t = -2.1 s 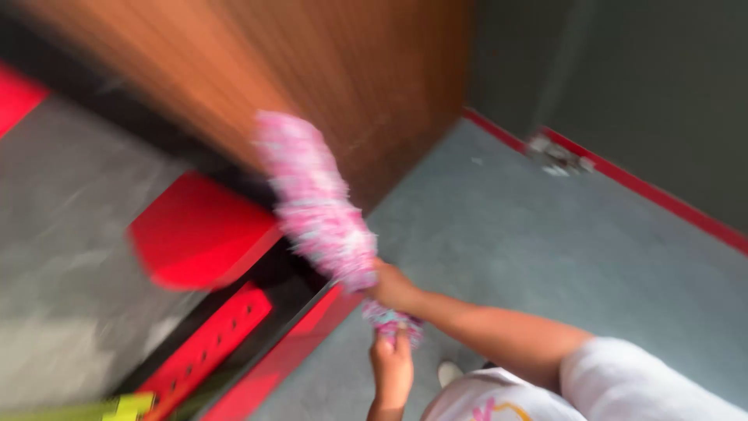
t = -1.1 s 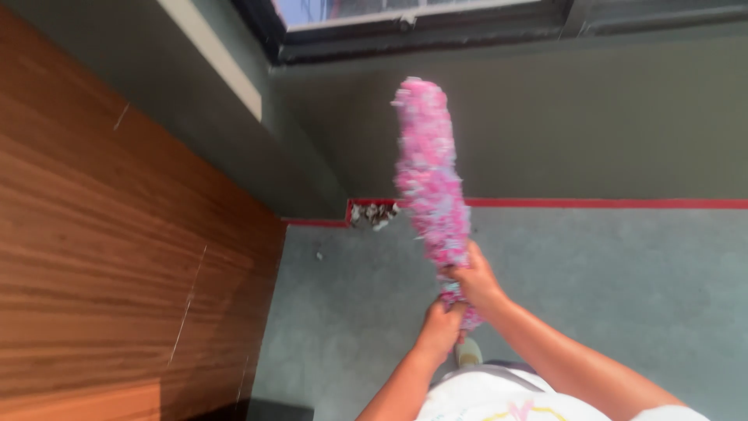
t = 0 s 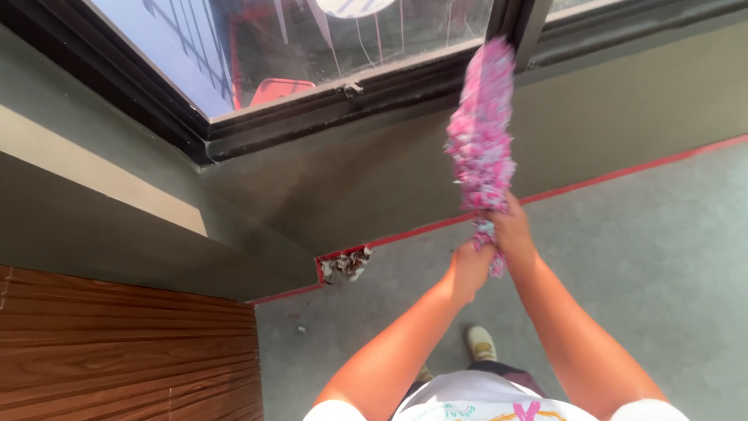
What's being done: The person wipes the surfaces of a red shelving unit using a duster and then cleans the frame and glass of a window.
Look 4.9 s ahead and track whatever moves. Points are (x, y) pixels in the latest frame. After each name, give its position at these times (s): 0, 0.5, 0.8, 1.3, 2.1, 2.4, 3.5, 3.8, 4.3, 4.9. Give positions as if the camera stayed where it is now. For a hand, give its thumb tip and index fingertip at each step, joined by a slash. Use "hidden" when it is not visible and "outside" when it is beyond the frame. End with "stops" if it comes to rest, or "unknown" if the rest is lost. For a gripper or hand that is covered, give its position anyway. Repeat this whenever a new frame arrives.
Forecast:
pink and white fluffy duster: (485, 157) (470, 143) (495, 134) (430, 154) (422, 148) (470, 150) (474, 162) (506, 111) (417, 142) (372, 176)
left hand: (492, 249)/(498, 253) (498, 229)/(501, 228) (512, 228)/(513, 226) (495, 223)/(492, 218) (471, 229)/(471, 220) (505, 233)/(503, 234) (539, 227)/(540, 231) (532, 214)/(532, 215) (488, 212)/(480, 208) (424, 252)/(420, 244)
right hand: (481, 217)/(478, 198) (485, 199)/(479, 174) (496, 195)/(489, 176) (473, 198)/(462, 177) (455, 200)/(448, 179) (490, 201)/(482, 181) (514, 200)/(504, 185) (518, 182)/(511, 160) (467, 188)/(453, 162) (401, 230)/(391, 209)

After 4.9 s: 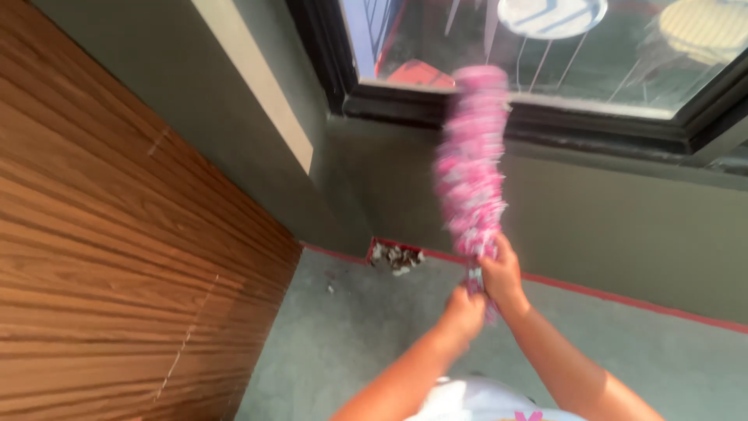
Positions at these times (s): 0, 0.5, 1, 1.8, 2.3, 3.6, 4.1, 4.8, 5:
pink and white fluffy duster: (471, 192) (439, 181) (374, 186) (440, 113) (436, 129) (416, 147) (424, 138) (399, 178) (408, 138)
left hand: (483, 287)/(483, 277) (446, 271)/(452, 269) (426, 258)/(431, 257) (487, 189)/(506, 194) (484, 142)/(517, 131) (448, 155)/(485, 135) (451, 166)/(483, 150) (427, 174)/(456, 156) (428, 163)/(460, 151)
right hand: (471, 254)/(472, 231) (444, 240)/(453, 216) (411, 230)/(414, 207) (496, 153)/(493, 146) (482, 146)/(483, 149) (460, 159)/(452, 157) (457, 165)/(448, 161) (445, 181)/(433, 177) (439, 171)/(428, 164)

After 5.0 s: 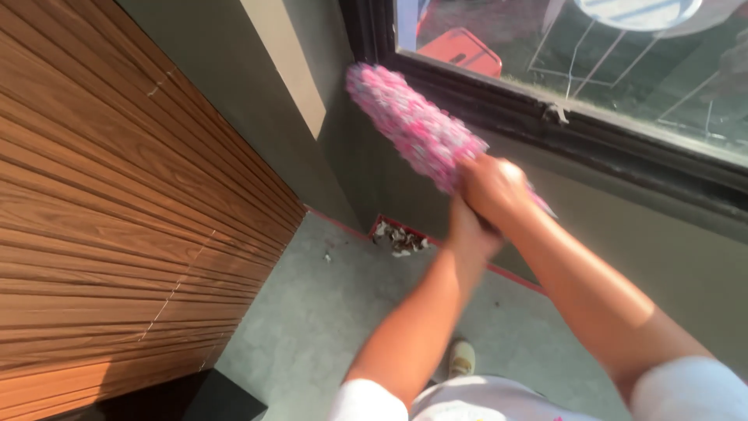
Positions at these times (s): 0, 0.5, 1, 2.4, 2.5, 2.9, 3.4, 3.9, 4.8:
pink and white fluffy duster: (441, 145) (448, 140) (419, 210) (488, 244) (437, 225) (494, 266) (446, 235) (390, 209) (387, 184)
left hand: (458, 178)/(496, 172) (476, 174)/(515, 172) (467, 248)/(497, 252) (435, 297)/(431, 317) (418, 294)/(419, 319) (442, 307)/(429, 337) (428, 304)/(432, 341) (413, 276)/(426, 310) (389, 235)/(399, 268)
right hand: (468, 189)/(457, 179) (487, 181)/(477, 172) (471, 240)/(464, 217) (445, 268)/(443, 256) (417, 263)/(415, 248) (461, 279)/(458, 268) (433, 278)/(433, 258) (407, 252)/(403, 234) (388, 215)/(388, 201)

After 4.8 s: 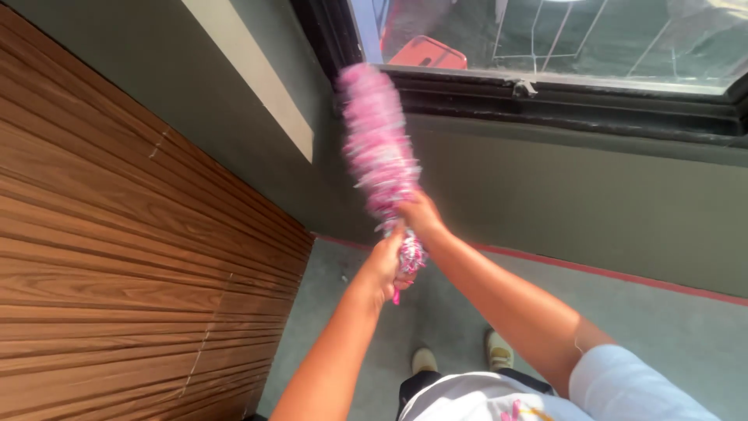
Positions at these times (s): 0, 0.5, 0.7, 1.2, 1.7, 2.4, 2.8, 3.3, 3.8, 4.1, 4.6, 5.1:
pink and white fluffy duster: (386, 178) (446, 172) (391, 156) (406, 167) (475, 169) (595, 205) (615, 204) (650, 217) (636, 227) (663, 230) (670, 243) (634, 196)
left hand: (398, 223)/(415, 252) (423, 235)/(430, 260) (412, 233)/(431, 259) (429, 225)/(453, 253) (481, 233)/(495, 272) (578, 281)/(571, 310) (599, 280)/(601, 320) (625, 284)/(625, 327) (616, 296)/(626, 340) (670, 302)/(686, 353) (628, 285)/(637, 338) (590, 259)/(580, 257)
right hand: (393, 207)/(390, 194) (428, 210)/(426, 196) (411, 205)/(405, 190) (429, 205)/(428, 185) (482, 213)/(479, 192) (576, 252)/(583, 229) (604, 260)/(610, 233) (626, 268)/(628, 247) (606, 274)/(607, 251) (653, 285)/(650, 256) (689, 257)/(657, 237) (628, 188)/(635, 179)

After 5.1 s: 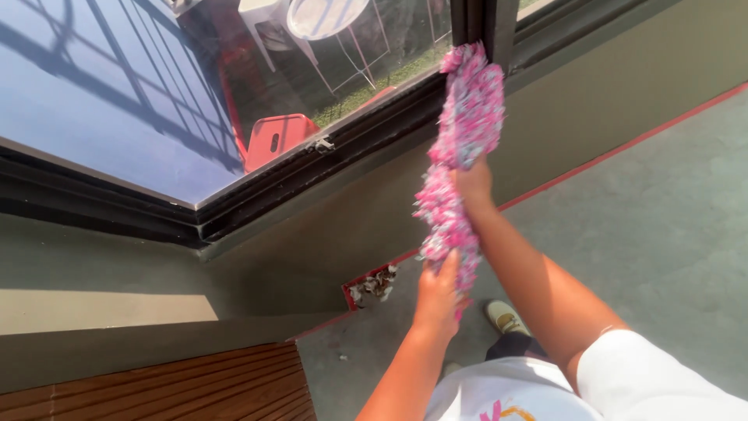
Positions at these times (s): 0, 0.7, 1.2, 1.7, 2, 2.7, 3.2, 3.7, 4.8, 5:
pink and white fluffy duster: (456, 175) (402, 226) (421, 199) outside (462, 88) (360, 272) (332, 254) (352, 232) (292, 298) (270, 323)
left hand: (450, 257)/(451, 253) (426, 298)/(441, 294) (467, 246)/(474, 243) (472, 27)/(474, 29) (479, 212)/(478, 205) (406, 342)/(406, 332) (368, 343)/(370, 337) (354, 341)/(352, 338) (316, 373)/(329, 364) (306, 396)/(317, 381)
right hand: (454, 166)/(457, 153) (408, 211)/(409, 186) (421, 210)/(427, 171) outside (467, 123)/(476, 82) (371, 263)/(367, 233) (347, 261)/(348, 230) (359, 251)/(362, 232) (300, 296)/(303, 269) (273, 322)/(271, 299)

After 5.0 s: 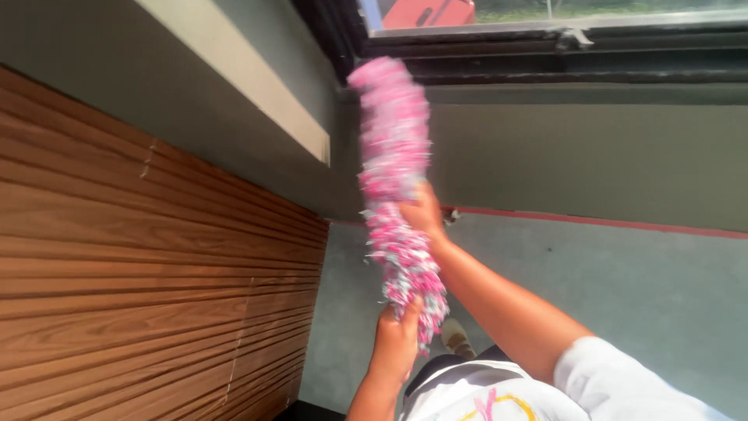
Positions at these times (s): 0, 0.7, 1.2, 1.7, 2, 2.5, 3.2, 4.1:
pink and white fluffy duster: (395, 203) (398, 204) (379, 30) (457, 163) (613, 242) outside outside outside
left hand: (412, 294)/(420, 285) (481, 260)/(479, 258) (456, 98)/(445, 89) (518, 220)/(533, 237) (625, 338)/(623, 335) outside outside outside
right hand: (388, 204)/(394, 180) (402, 180)/(387, 157) (381, 15)/outside (452, 153)/(445, 140) (589, 219)/(585, 184) outside outside outside

